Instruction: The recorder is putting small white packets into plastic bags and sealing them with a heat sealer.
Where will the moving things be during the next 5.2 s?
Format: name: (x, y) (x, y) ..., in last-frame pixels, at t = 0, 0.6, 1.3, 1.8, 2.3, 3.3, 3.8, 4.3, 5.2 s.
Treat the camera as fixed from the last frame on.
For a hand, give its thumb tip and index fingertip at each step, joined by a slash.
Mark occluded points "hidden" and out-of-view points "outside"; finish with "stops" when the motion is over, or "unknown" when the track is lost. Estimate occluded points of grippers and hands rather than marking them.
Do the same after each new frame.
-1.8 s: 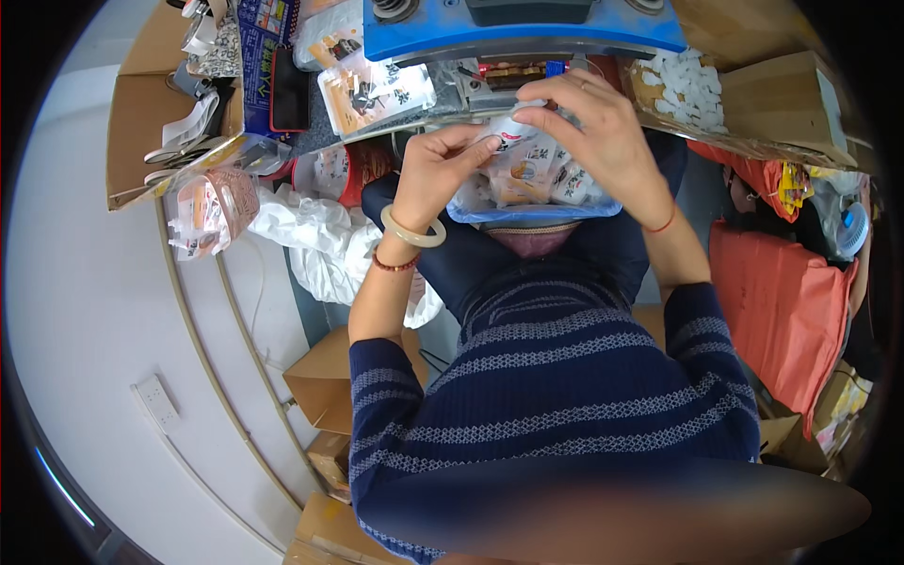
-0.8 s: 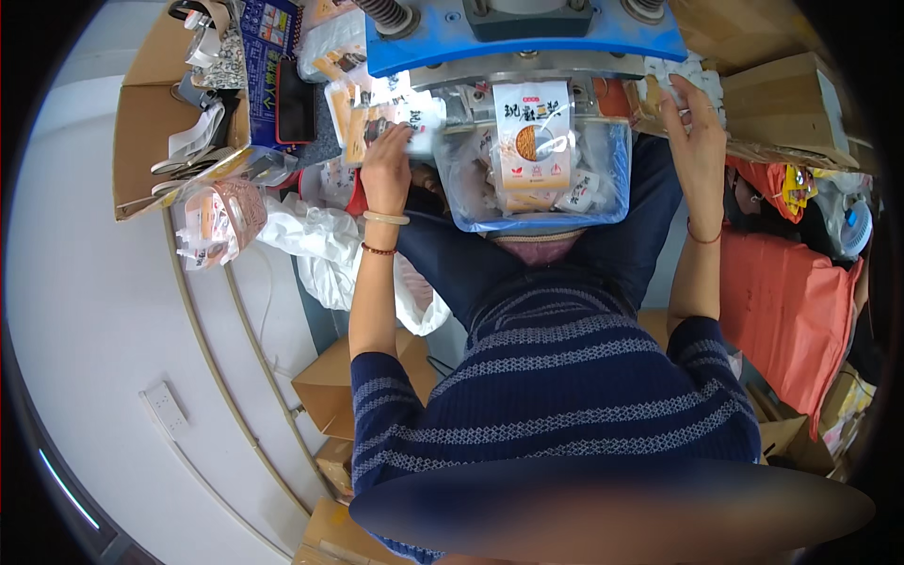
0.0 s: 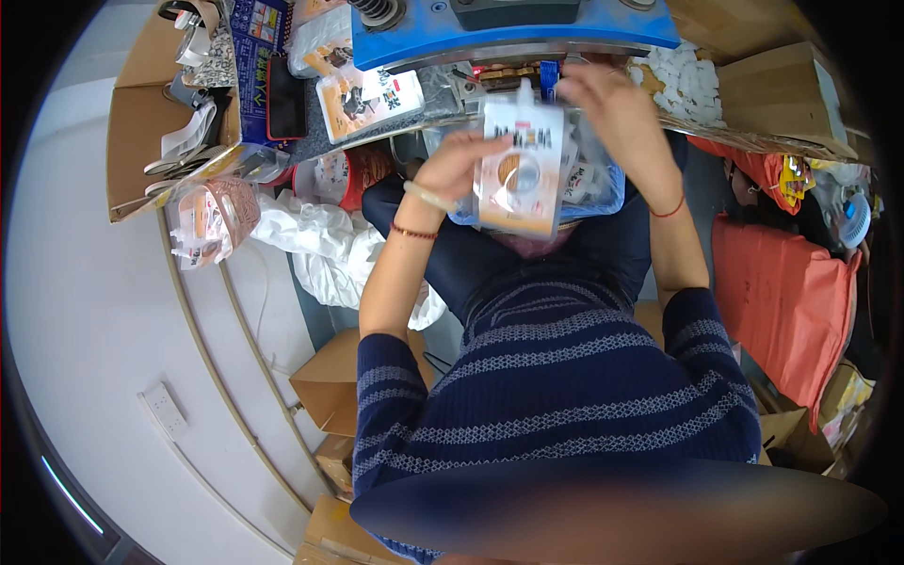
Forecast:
printed white and orange pouch: (369, 99) (369, 99) (348, 93) (377, 122) (496, 154) (528, 130) (528, 130) hidden hidden
printed white and orange pouch: hidden hidden hidden hidden (383, 113) (377, 132) (436, 131) (506, 188) (487, 165)
small white plastic spout: hidden hidden (525, 137) (518, 157) (525, 129) hidden hidden hidden hidden
small white plastic spout: hidden hidden hidden hidden hidden (668, 89) (532, 159) (524, 125) hidden
left hand: (504, 140)/(514, 142) (409, 133)/(395, 104) (342, 119)/(347, 91) (390, 138)/(394, 117) (487, 165)/(492, 156) (396, 146)/(392, 124) (422, 150)/(424, 132) (498, 172)/(504, 175) (524, 190)/(517, 157)
right hand: (569, 97)/(573, 80) (651, 79)/(656, 62) (522, 149)/(519, 131) (524, 169)/(518, 152) (530, 134)/(521, 110) (647, 93)/(650, 76) (532, 165)/(530, 150) (529, 135)/(531, 115) (637, 72)/(637, 59)

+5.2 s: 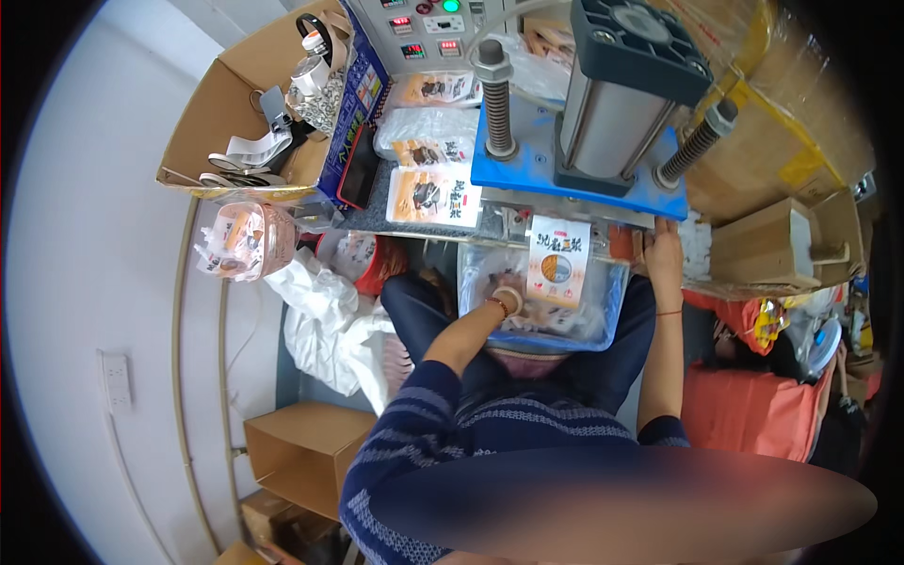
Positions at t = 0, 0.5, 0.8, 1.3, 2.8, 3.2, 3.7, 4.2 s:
printed white and orange pouch: (432, 195) (432, 195) (438, 216) (420, 195) (539, 291) (548, 263) stops
printed white and orange pouch: hidden hidden hidden hidden (442, 204) (442, 204) (449, 236) (532, 271)
small white plastic spout: hidden hidden hidden hidden hidden hidden (667, 229) (562, 252)
left hand: (525, 318)/(525, 288) (468, 269)/(467, 259) (450, 250)/(453, 225) (440, 222)/(444, 209) (530, 268)/(539, 270) (524, 240)/(526, 244) (443, 251)/(456, 230) (516, 280)/(521, 271)
right hand: (646, 227)/(648, 216) (655, 225)/(666, 213) (650, 222)/(658, 216) (651, 222)/(656, 213) (594, 243)/(599, 227) (645, 236)/(647, 229) (665, 238)/(669, 223) (571, 267)/(573, 246)

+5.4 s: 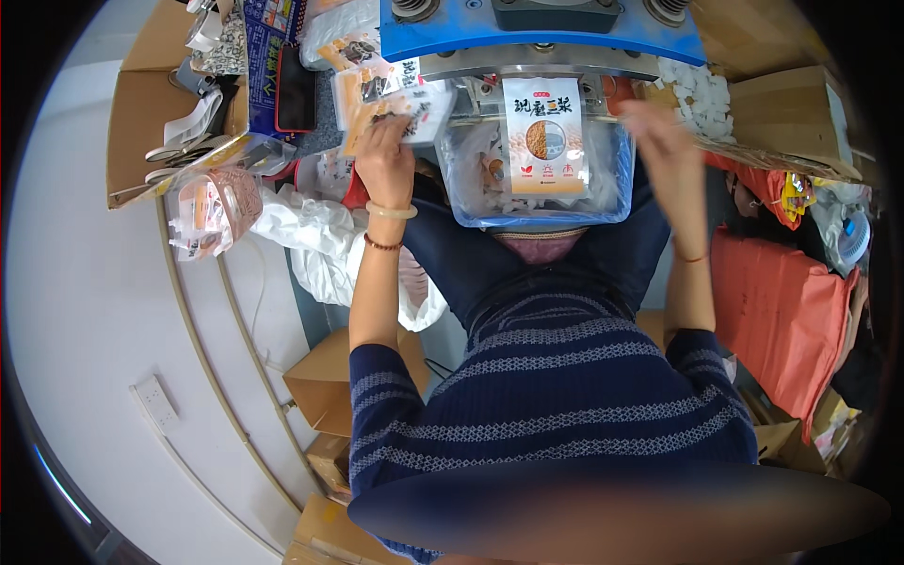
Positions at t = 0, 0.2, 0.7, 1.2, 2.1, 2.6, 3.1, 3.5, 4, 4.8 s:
printed white and orange pouch: (395, 117) (393, 97) (456, 132) (541, 181) (543, 135) (543, 135) hidden hidden hidden hidden
printed white and orange pouch: hidden hidden (403, 99) (403, 99) (411, 116) (417, 118) (525, 178) (539, 136) (543, 128) (543, 128)
printed white and orange pouch: hidden hidden hidden hidden hidden hidden (390, 97) (390, 97) (393, 102) (462, 129)
small white plastic spout: hidden (562, 139) (554, 135) (563, 110) hidden hidden hidden hidden hidden hidden
small white plastic spout: hidden hidden hidden hidden hidden (550, 168) (552, 133) hidden hidden hidden
left hand: (400, 138)/(406, 116) (412, 123)/(413, 105) (456, 144)/(455, 126) (533, 159)/(542, 160) (407, 147)/(413, 124) (407, 135)/(413, 111) (514, 174)/(516, 173) (528, 109)/(538, 112) (429, 135)/(423, 107) (447, 141)/(449, 123)
right hand: (630, 125)/(630, 108) (566, 151)/(566, 131) (553, 150)/(553, 128) (569, 118)/(570, 98) (660, 108)/(660, 95) (557, 172)/(554, 155) (560, 133)/(556, 115) (661, 85)/(661, 75) (661, 88)/(665, 73) (569, 157)/(563, 137)

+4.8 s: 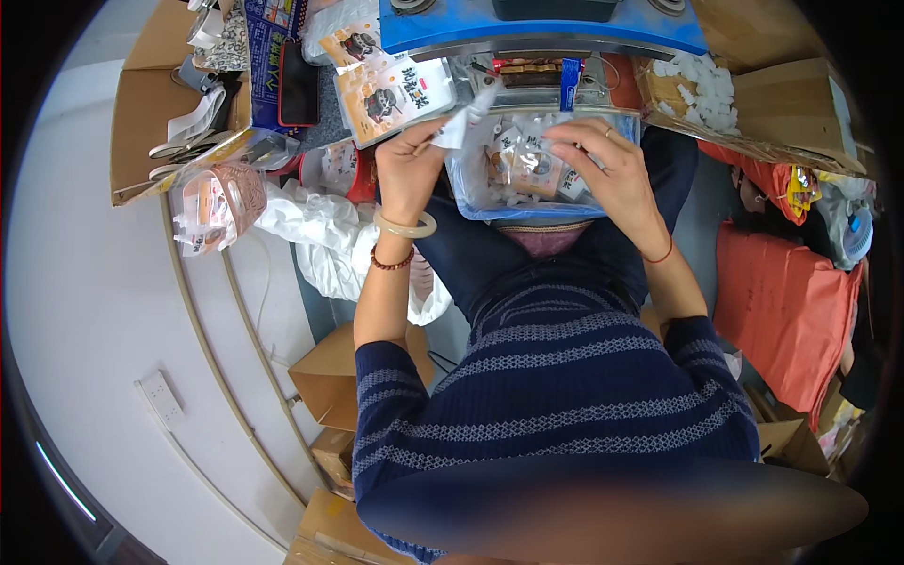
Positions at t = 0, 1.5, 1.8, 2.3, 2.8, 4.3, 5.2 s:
printed white and orange pouch: (459, 123) (546, 126) (546, 126) hidden hidden hidden hidden
printed white and orange pouch: (395, 99) (390, 109) (384, 113) (503, 137) (537, 129) (524, 167) hidden
printed white and orange pouch: hidden hidden hidden (396, 99) (396, 99) (489, 139) (541, 129)
small white plastic spout: hidden hidden (684, 96) (536, 110) (529, 66) hidden hidden
small white plastic spout: hidden hidden hidden hidden hidden (530, 116) (533, 89)
left hand: (445, 136)/(446, 118) (402, 126)/(412, 105) (401, 128)/(405, 107) (494, 152)/(498, 138) (523, 103)/(534, 105) (484, 153)/(485, 137) (478, 98)/(469, 91)
right hand: (566, 148)/(560, 129) (690, 86)/(682, 62) (676, 97)/(679, 82) (546, 122)/(544, 100) (635, 77)/(638, 55) (548, 123)/(546, 100) (654, 68)/(655, 62)

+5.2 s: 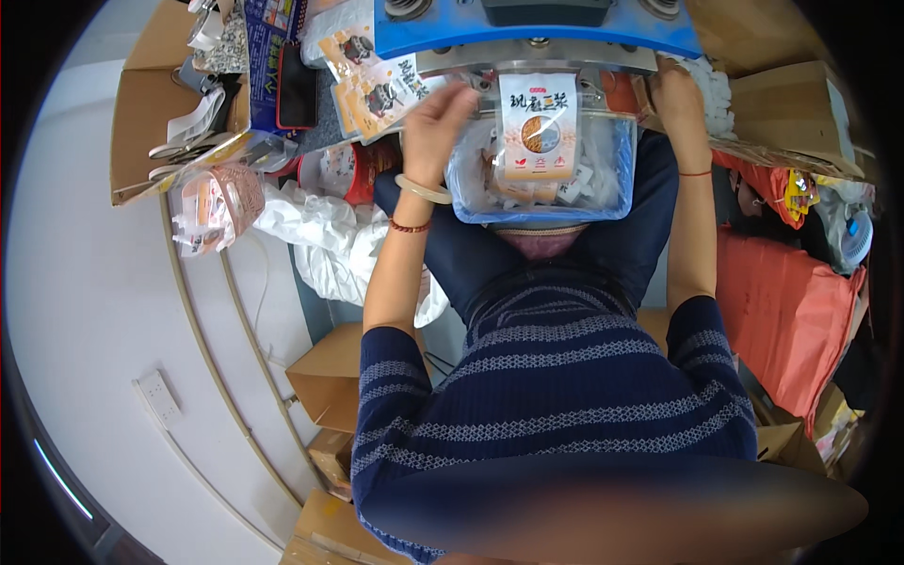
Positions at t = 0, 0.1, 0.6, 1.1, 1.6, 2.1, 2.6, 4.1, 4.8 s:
printed white and orange pouch: (388, 96) (396, 88) (470, 137) (536, 153) (538, 128) (538, 128) hidden hidden hidden
printed white and orange pouch: hidden hidden (381, 95) (381, 95) (383, 93) (467, 136) (538, 156) (523, 168) (523, 168)
printed white and orange pouch: (353, 51) (353, 51) (353, 51) (353, 51) (353, 51) (353, 51) (353, 51) (391, 113) (487, 130)
small white plastic spout: (529, 91) (529, 88) (530, 71) hidden hidden hidden hidden hidden hidden
small white plastic spout: hidden hidden (547, 123) (538, 76) hidden hidden hidden hidden hidden
small white plastic spout: hidden hidden hidden hidden hidden (529, 135) (543, 81) hidden hidden
left hand: (476, 99)/(468, 92) (438, 105)/(420, 86) (458, 146)/(460, 131) (517, 136)/(528, 137) (421, 104)/(402, 81) (445, 148)/(448, 133) (521, 133)/(533, 134) (410, 124)/(416, 103) (467, 145)/(464, 126)
right hand: (654, 70)/(655, 64) (663, 74)/(664, 65) (548, 139)/(547, 117) (607, 83)/(612, 68) (670, 87)/(674, 69) (541, 148)/(537, 125) (600, 90)/(607, 74) (669, 79)/(667, 63) (551, 142)/(553, 117)

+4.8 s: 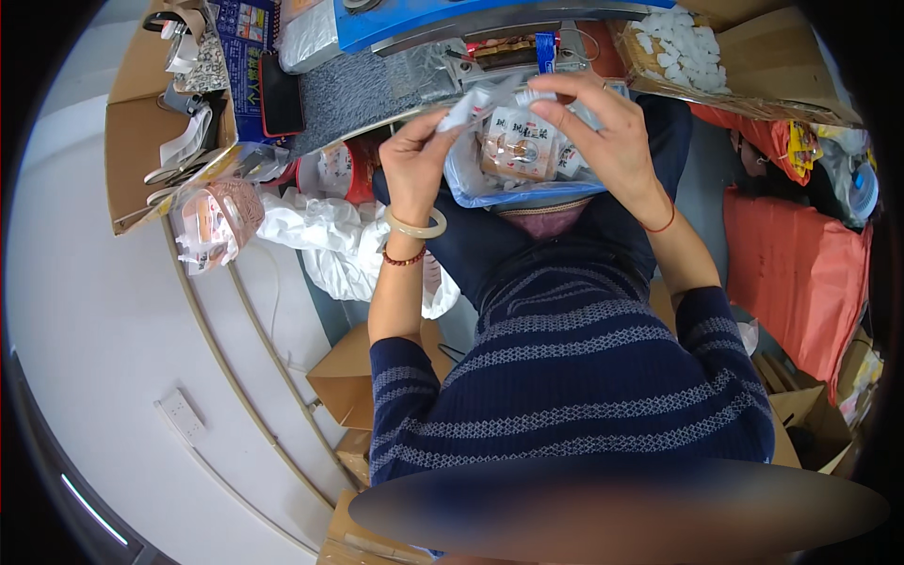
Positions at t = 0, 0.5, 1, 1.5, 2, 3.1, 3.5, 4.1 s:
printed white and orange pouch: (470, 109) (512, 163) (519, 124) (518, 141) (526, 106) (502, 101) (502, 101) hidden
small white plastic spout: (537, 97) (532, 109) (554, 107) (536, 109) (510, 44) (490, 45) hidden hidden
left hand: (456, 128)/(451, 110) (501, 155)/(507, 154) (501, 139)/(498, 130) (504, 148)/(505, 147) (497, 79)/(510, 78) (437, 131)/(428, 132) (431, 138)/(424, 134) (352, 237)/(352, 230)
right hand: (539, 114)/(537, 88) (538, 115)/(534, 99) (558, 109)/(554, 97) (536, 117)/(532, 102) (600, 70)/(598, 58) (614, 85)/(618, 85) (620, 89)/(621, 85) (708, 172)/(712, 168)

